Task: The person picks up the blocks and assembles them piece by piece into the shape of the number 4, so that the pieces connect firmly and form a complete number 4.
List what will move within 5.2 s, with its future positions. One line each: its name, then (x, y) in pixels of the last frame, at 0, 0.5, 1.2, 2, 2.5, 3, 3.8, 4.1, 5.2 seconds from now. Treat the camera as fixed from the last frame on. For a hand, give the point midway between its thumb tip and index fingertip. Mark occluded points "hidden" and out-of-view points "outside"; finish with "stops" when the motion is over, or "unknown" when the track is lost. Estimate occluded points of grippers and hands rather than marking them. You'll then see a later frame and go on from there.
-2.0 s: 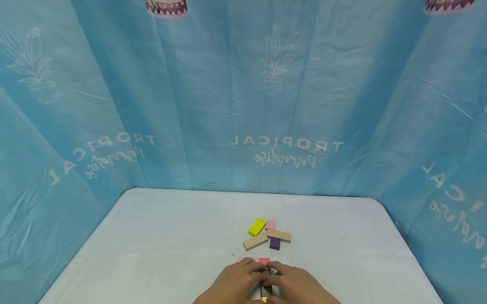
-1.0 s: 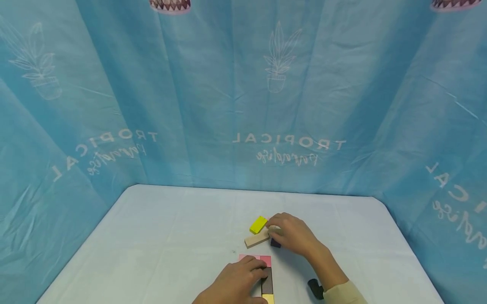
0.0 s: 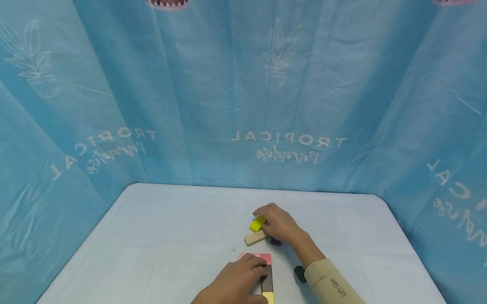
bright yellow rectangular block: (258, 223) (257, 223) (256, 221) (262, 222) (268, 228) (271, 233) (275, 246) (278, 248) (279, 259)
right hand: (253, 219) (251, 223) (250, 223) (254, 221) (261, 228) (264, 234) (268, 247) (271, 250) (272, 260)

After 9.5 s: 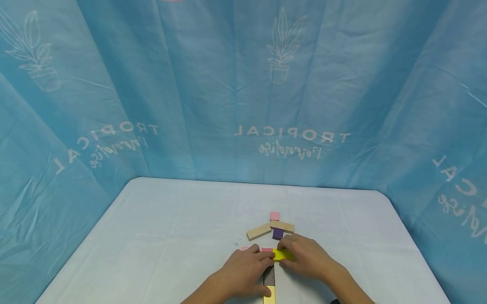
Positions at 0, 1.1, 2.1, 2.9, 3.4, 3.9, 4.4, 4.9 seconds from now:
small purple square block: (278, 234) (278, 234) (278, 234) (278, 234) (278, 234) (278, 234) (275, 236) (266, 235)
right hand: (273, 257) (274, 246) (279, 231) (281, 229) (285, 227) (285, 228) (279, 232) (269, 233)

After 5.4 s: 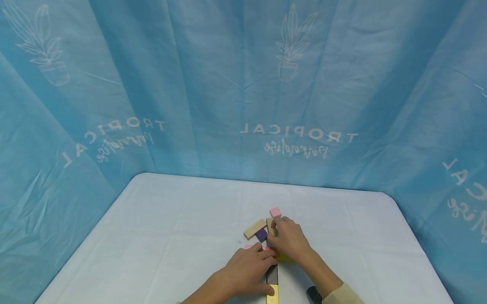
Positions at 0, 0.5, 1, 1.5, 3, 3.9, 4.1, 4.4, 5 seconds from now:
right hand: (265, 231) (267, 230) (266, 232) (266, 234) (268, 236) (269, 270) (267, 281) (262, 280) (261, 280)

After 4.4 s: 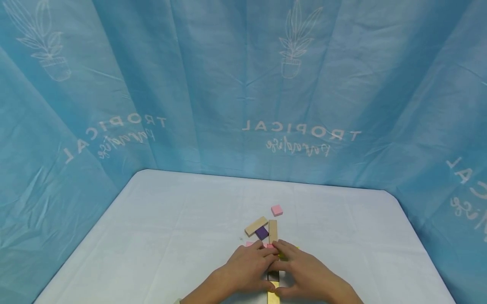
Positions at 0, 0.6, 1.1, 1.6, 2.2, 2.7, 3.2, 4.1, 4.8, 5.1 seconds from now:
left hand: (273, 274) (273, 273) (273, 274) (274, 275) (273, 272) (270, 267) (267, 251) (269, 217) (273, 208) (274, 212)

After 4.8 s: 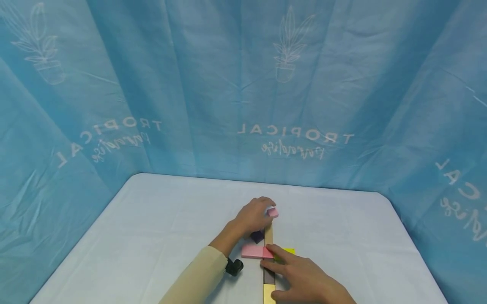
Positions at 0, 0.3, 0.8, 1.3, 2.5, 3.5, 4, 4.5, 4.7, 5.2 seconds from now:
small pink square block: (273, 213) (274, 213) (274, 213) (271, 212) (262, 213) (246, 226) (239, 236) (235, 245) stops
left hand: (268, 211) (270, 215) (270, 212) (267, 210) (260, 212) (245, 226) (238, 236) (235, 245) stops

